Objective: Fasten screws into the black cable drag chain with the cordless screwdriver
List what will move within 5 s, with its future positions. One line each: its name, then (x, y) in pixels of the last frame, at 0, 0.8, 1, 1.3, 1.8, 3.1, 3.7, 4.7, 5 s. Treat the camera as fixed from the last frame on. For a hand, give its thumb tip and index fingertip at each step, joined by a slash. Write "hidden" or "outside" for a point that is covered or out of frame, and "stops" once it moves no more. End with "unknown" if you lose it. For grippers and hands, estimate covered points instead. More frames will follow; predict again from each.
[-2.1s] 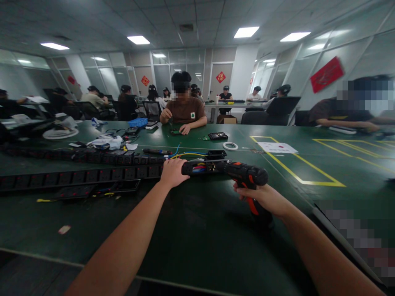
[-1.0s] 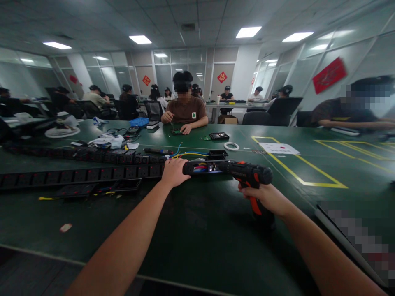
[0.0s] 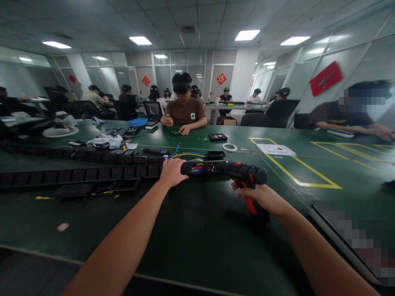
left hand: (188, 176)/(187, 163) (191, 174)/(187, 163) (191, 174)/(187, 163) (190, 173)/(187, 163) (184, 163)/(186, 162) stops

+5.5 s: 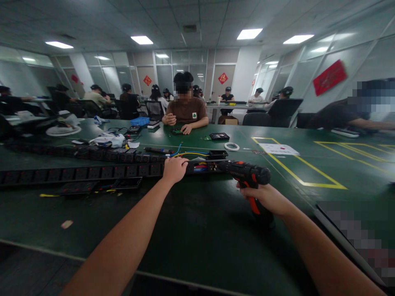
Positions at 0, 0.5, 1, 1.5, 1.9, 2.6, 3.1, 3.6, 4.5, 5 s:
left hand: (187, 162)/(189, 161) (194, 172)/(189, 162) stops

